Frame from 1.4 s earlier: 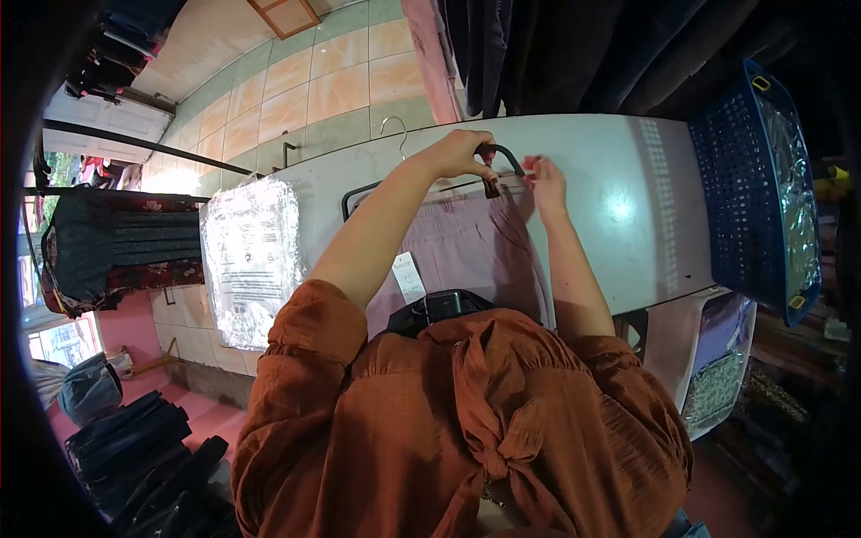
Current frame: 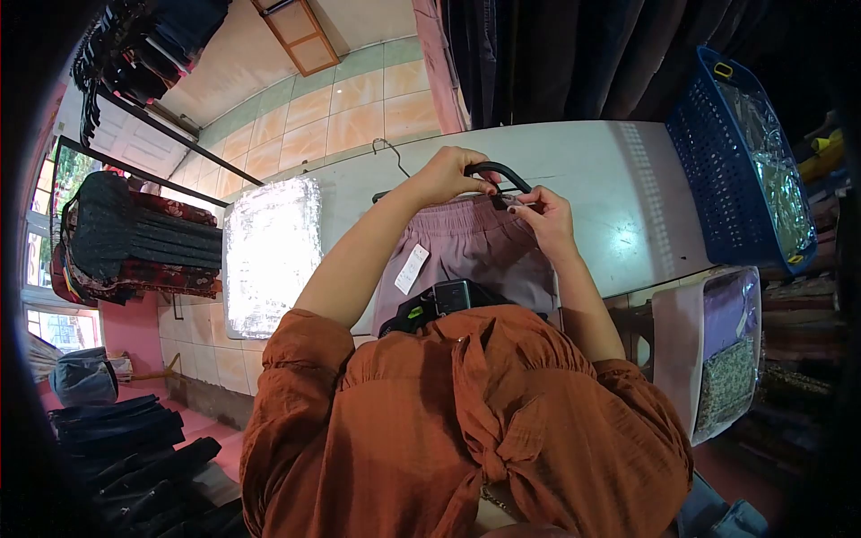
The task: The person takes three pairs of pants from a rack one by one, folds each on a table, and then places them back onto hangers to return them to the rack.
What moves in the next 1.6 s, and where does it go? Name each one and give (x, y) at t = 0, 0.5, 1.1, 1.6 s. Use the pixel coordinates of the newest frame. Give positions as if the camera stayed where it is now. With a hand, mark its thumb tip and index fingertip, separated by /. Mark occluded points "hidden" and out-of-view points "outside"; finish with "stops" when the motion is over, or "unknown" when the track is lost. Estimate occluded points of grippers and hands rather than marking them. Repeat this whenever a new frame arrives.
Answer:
mauve pants: (468, 253) (475, 260) (429, 222) (330, 43)
black clip hanger: (451, 182) (440, 190) (380, 66) hidden
left hand: (490, 191)/(493, 179) (483, 187)/(484, 160) (408, 277)/(407, 246) (398, 298)/(395, 271)
right hand: (513, 207)/(518, 201) (510, 199)/(505, 188) (474, 25)/(469, 47) unknown

